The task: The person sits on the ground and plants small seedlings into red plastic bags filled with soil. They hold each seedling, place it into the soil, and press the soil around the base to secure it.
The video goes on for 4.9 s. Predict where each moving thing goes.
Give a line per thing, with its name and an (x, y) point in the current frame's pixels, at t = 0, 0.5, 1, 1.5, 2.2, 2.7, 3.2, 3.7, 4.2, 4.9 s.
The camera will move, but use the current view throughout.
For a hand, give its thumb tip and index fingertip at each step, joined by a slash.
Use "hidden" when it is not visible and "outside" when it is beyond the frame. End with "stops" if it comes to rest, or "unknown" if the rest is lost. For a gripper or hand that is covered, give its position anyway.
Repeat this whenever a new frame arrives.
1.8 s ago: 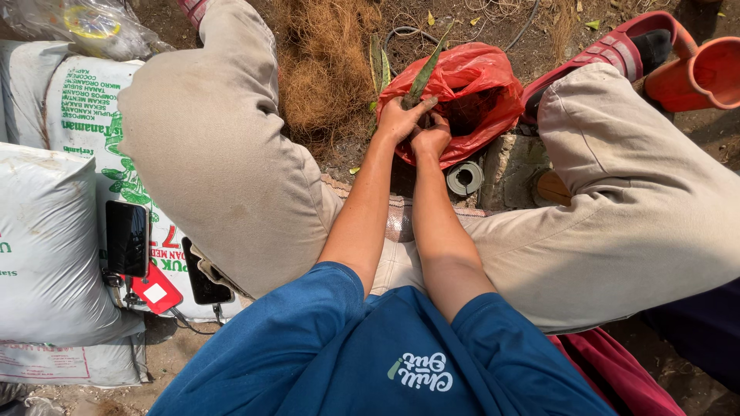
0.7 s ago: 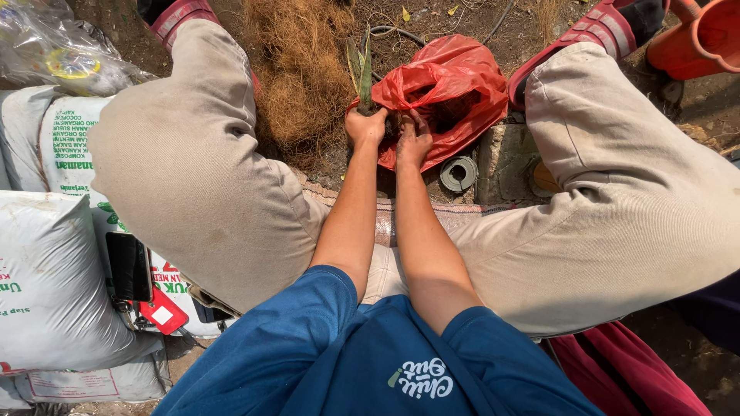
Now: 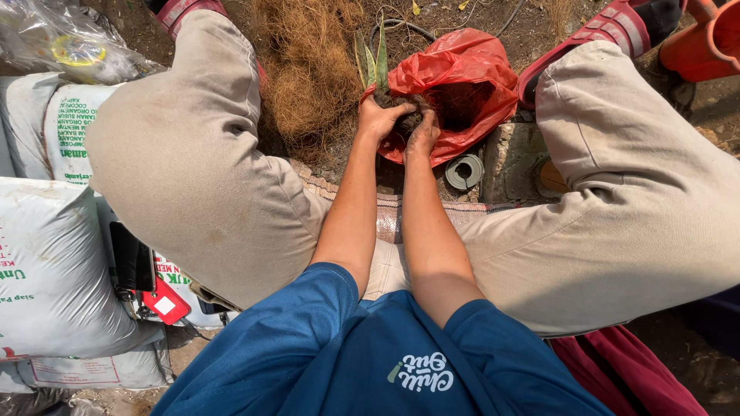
snake plant seedling with soil root ball: (383, 83) (381, 82) (386, 78) (386, 81) (400, 88) (402, 94) (406, 99) (410, 100) (401, 93) (386, 92)
left hand: (412, 107)/(395, 94) (407, 101)/(387, 94) (401, 106)/(383, 89) (405, 103)/(390, 93) (417, 114)/(402, 98) (420, 126)/(402, 98) (418, 127)/(401, 99) (423, 131)/(404, 101) (411, 113)/(393, 99) (400, 113)/(385, 100)
right hand: (428, 109)/(418, 103) (438, 105)/(426, 100) (420, 100)/(431, 100) (406, 122)/(439, 106) (426, 130)/(432, 131) (434, 117)/(435, 131) (432, 118)/(434, 132) (430, 125)/(436, 131) (429, 134)/(441, 133) (399, 131)/(413, 116)

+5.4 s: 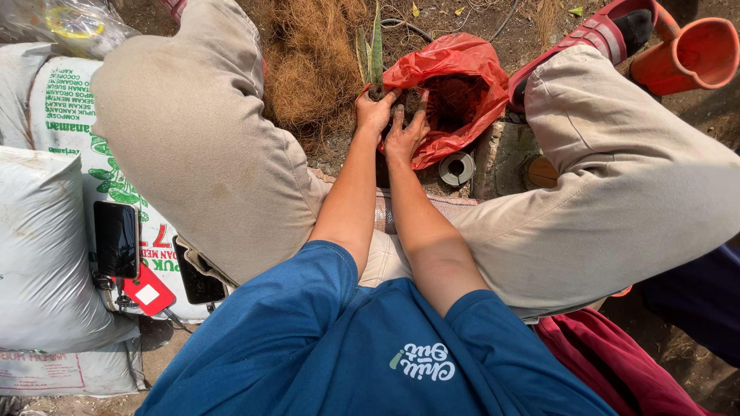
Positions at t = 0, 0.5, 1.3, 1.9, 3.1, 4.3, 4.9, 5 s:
right hand: (397, 109)/(422, 95) (411, 93)/(419, 84) (426, 85)/(434, 87) (394, 101)/(411, 82) (417, 86)/(419, 89) (466, 89)/(456, 99) (477, 68)/(473, 77) (464, 70)/(462, 85)

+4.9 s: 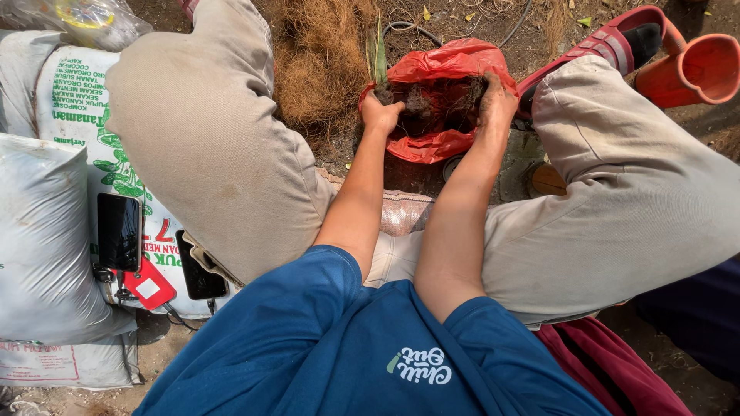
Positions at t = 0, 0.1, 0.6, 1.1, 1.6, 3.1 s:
snake plant seedling with soil root ball: (382, 79) (390, 78) (413, 73) (404, 76) (411, 81) (426, 79)
left hand: (401, 106)/(383, 91) (407, 105)/(387, 83) (428, 92)/(408, 72) (396, 82)/(408, 93) (403, 78)/(417, 81) (433, 92)/(426, 77)
right hand: (489, 75)/(484, 83) (477, 76)/(473, 91) (440, 88)/(442, 89) (476, 78)/(485, 85) (434, 86)/(443, 79) (447, 75)/(448, 90)

